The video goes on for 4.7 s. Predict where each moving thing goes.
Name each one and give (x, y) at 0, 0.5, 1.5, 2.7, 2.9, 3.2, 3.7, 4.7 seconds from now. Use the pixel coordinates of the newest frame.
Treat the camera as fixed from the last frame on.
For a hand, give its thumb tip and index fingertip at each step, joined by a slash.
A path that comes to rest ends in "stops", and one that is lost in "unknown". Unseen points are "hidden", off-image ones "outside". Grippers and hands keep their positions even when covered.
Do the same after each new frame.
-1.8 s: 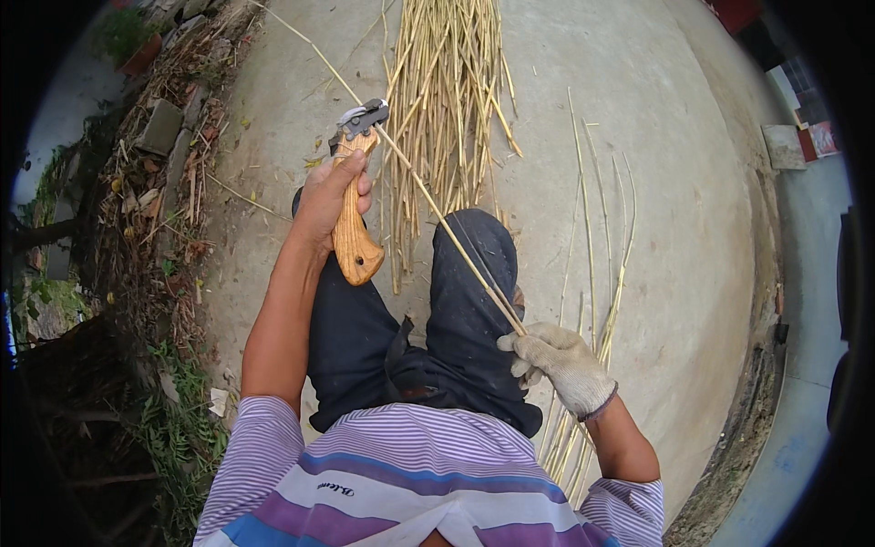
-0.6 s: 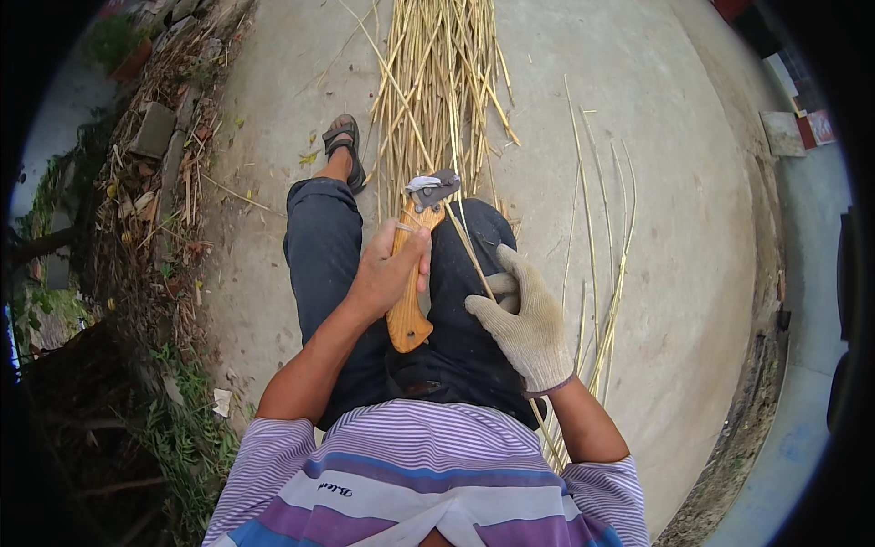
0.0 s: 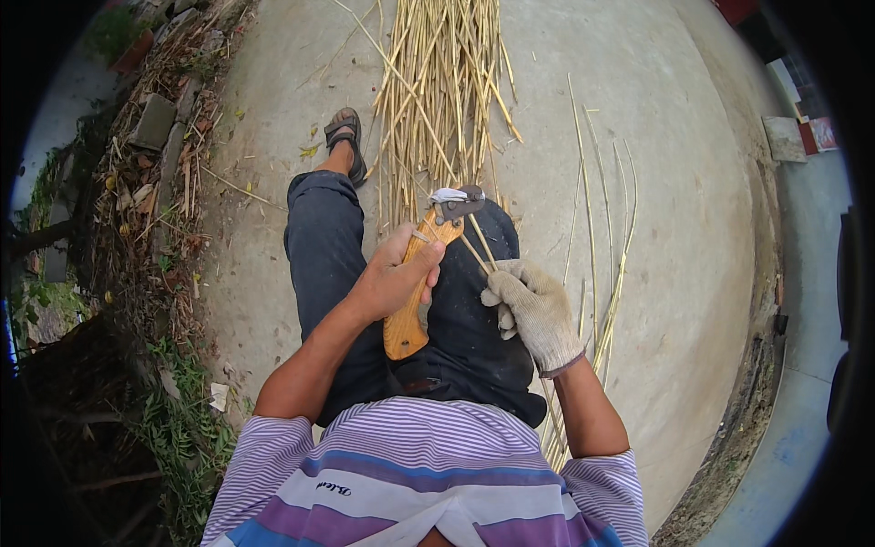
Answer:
wooden-handled knife: (421, 268) (427, 279) (410, 252) (425, 288) (425, 287) (404, 256) (361, 229) (192, 162)
thin bamboo stalk: (447, 167) (463, 171) (438, 212) (456, 188) (454, 186) (434, 222) (398, 196) (359, 239)
left hand: (441, 243)/(432, 253) (448, 250)/(448, 262) (418, 218)/(416, 234) (445, 256)/(443, 269) (443, 255)/(443, 268) (413, 223)/(415, 238) (365, 193)/(367, 210) (186, 131)/(188, 135)
right hand: (496, 275)/(490, 276) (494, 271)/(486, 274) (473, 293)/(476, 290) (481, 282)/(485, 275) (475, 285)/(479, 277) (465, 313)/(471, 305) (489, 336)/(491, 328) (591, 412)/(592, 409)

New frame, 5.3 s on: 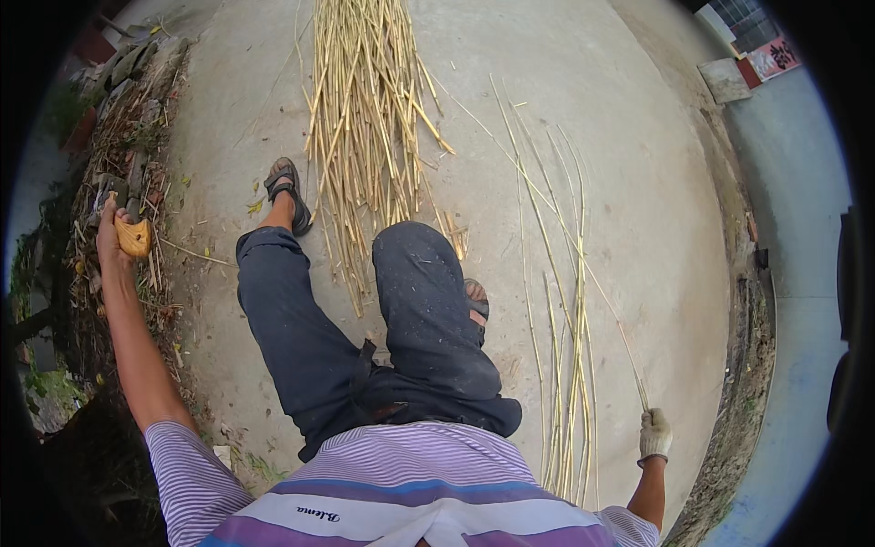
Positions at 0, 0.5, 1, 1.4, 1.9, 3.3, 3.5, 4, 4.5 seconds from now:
wooden-handled knife: (123, 219) (246, 177) (262, 204) (257, 258) (303, 244) (379, 358) (378, 349) (372, 346) (382, 343)
thin bamboo stalk: (574, 246) (569, 351) hidden hidden hidden hidden hidden hidden hidden
thin bamboo stalk: hidden hidden hidden hidden (454, 116) (497, 139) (494, 147) (519, 88) (508, 130)
left hand: (114, 200)/(116, 194) (247, 149)/(252, 154) (270, 165)/(274, 177) (259, 227)/(261, 240) (306, 214)/(307, 224) (398, 368)/(386, 358) (396, 362)/(381, 351) (392, 366)/(371, 344) (397, 356)/(376, 334)
right hand: (649, 415)/(648, 417) (579, 512)/(579, 515) (595, 401)/(601, 398) (441, 250)/(454, 238) (508, 231)/(507, 239) (462, 167)/(451, 175) (444, 194)/(439, 201) (531, 90)/(491, 101) (530, 93)/(486, 93)

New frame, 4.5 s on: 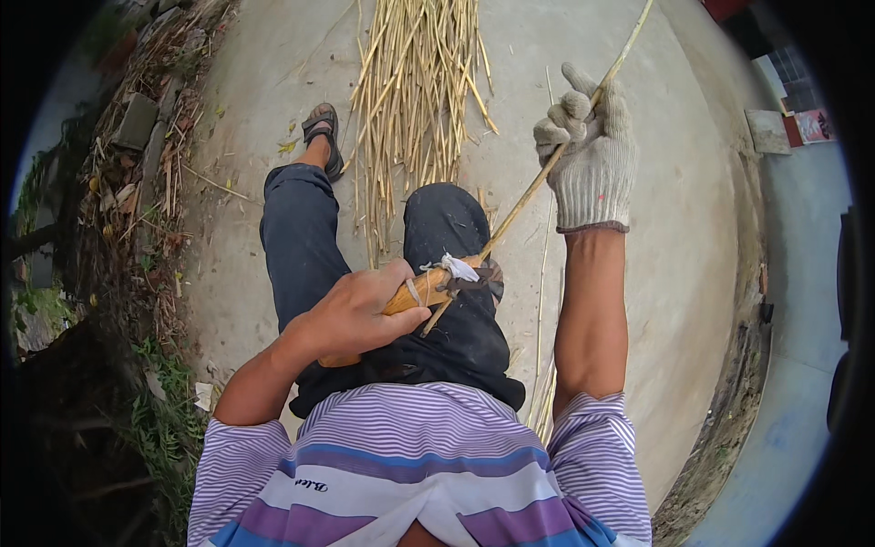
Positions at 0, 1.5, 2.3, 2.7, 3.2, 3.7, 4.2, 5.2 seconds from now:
wooden-handled knife: (410, 297) (331, 145) (259, 134) (376, 187) (291, 122) (250, 122) (147, 126) (317, 136)
thin bamboo stalk: (581, 116) (379, 144) (368, 191) (413, 157) (387, 177) (393, 206) (579, 249) (587, 341)
left hand: (425, 312)/(405, 286) (334, 109)/(339, 121) (259, 101)/(263, 109) (378, 140)/(379, 150) (292, 92)/(294, 100) (251, 94)/(254, 95) (144, 106)/(147, 107) (330, 99)/(330, 114)
right hand: (608, 88)/(568, 77) (492, 312)/(488, 299) (522, 388)/(520, 376) (444, 230)/(444, 234) (511, 376)/(512, 357) (557, 373)/(559, 362) (637, 400)/(639, 390) (583, 457)/(585, 453)

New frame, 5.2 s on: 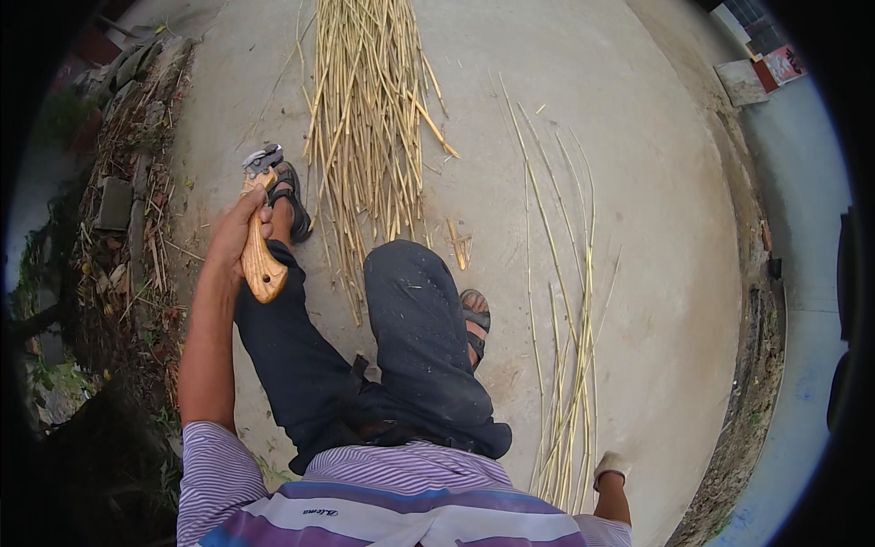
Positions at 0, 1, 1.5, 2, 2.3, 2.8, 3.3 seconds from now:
wooden-handled knife: (256, 223) (297, 217) (297, 215) (302, 221) (325, 277) (364, 390) (358, 385)
thin bamboo stalk: hidden (402, 123) (398, 114) (472, 18) (545, 34) (520, 54) (496, 135)
left hand: (259, 184)/(264, 197) (305, 190)/(309, 207) (302, 187)/(306, 202) (307, 191)/(308, 203) (340, 253)/(336, 263) (378, 408)/(362, 383) (374, 393)/(355, 370)
right hand: (600, 465)/(602, 461) (427, 218)/(434, 210) (431, 206)/(432, 206) (514, 176)/(495, 174) (543, 94)/(485, 91) (502, 67)/(461, 70) (463, 164)/(435, 162)

